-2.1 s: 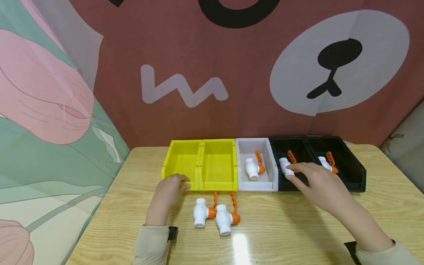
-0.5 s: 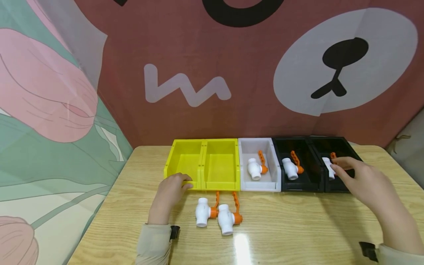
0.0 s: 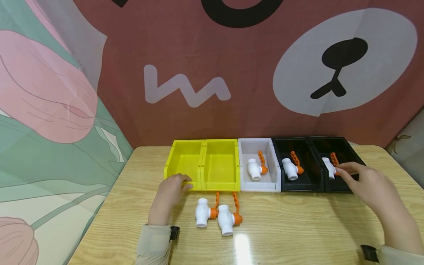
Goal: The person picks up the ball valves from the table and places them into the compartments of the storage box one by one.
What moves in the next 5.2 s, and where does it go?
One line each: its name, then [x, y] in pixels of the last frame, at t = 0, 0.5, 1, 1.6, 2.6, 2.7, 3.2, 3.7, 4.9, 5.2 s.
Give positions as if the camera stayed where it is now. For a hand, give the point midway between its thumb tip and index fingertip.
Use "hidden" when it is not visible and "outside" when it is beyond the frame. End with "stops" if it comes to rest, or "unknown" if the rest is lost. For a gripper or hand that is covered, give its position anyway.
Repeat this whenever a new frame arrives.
left hand: [194, 185] [194, 185] [194, 185] [192, 182] [193, 180] [193, 182] [198, 187] [208, 197] [214, 216] [213, 216]
right hand: [340, 169] [338, 175] [336, 182] [339, 186] stops

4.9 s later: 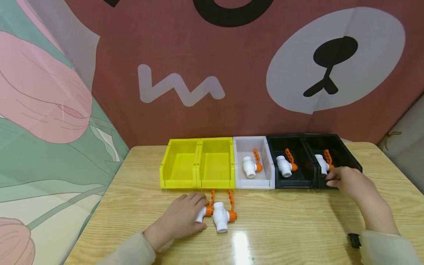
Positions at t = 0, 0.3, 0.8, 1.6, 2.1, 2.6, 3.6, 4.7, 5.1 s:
white ball valve with orange handle: [201, 210] [202, 210] [199, 212] [196, 220] [198, 215] [207, 203] [217, 171] [219, 164] [220, 165]
left hand: [210, 214] [209, 213] [207, 217] [202, 224] [204, 221] [213, 208] [223, 177] [225, 169] [226, 170]

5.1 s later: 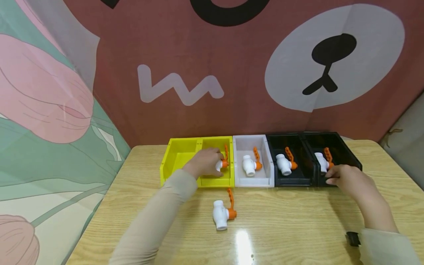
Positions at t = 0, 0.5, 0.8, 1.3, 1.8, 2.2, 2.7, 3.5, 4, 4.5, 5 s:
left hand: [225, 169] [226, 170] [226, 171] [226, 172] [226, 169] [225, 171] [227, 175] [231, 206] [230, 218] [230, 219] [228, 226]

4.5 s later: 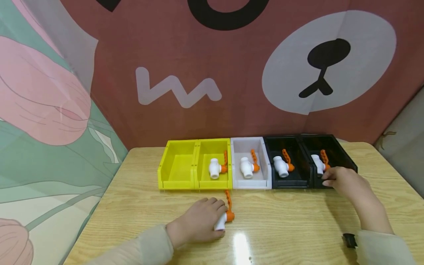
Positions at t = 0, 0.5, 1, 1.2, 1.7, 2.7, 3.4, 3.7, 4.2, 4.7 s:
white ball valve with orange handle: [221, 216] [221, 224] [214, 224] [210, 222] [199, 214] [184, 191] [178, 175] [177, 170] [176, 166] [177, 163]
left hand: [228, 221] [226, 228] [219, 227] [214, 226] [204, 218] [188, 196] [183, 179] [181, 174] [181, 170] [181, 167]

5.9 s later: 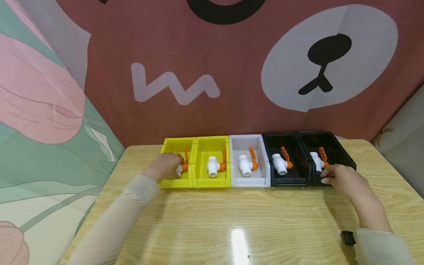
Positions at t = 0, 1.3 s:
left hand: [181, 172] [188, 166]

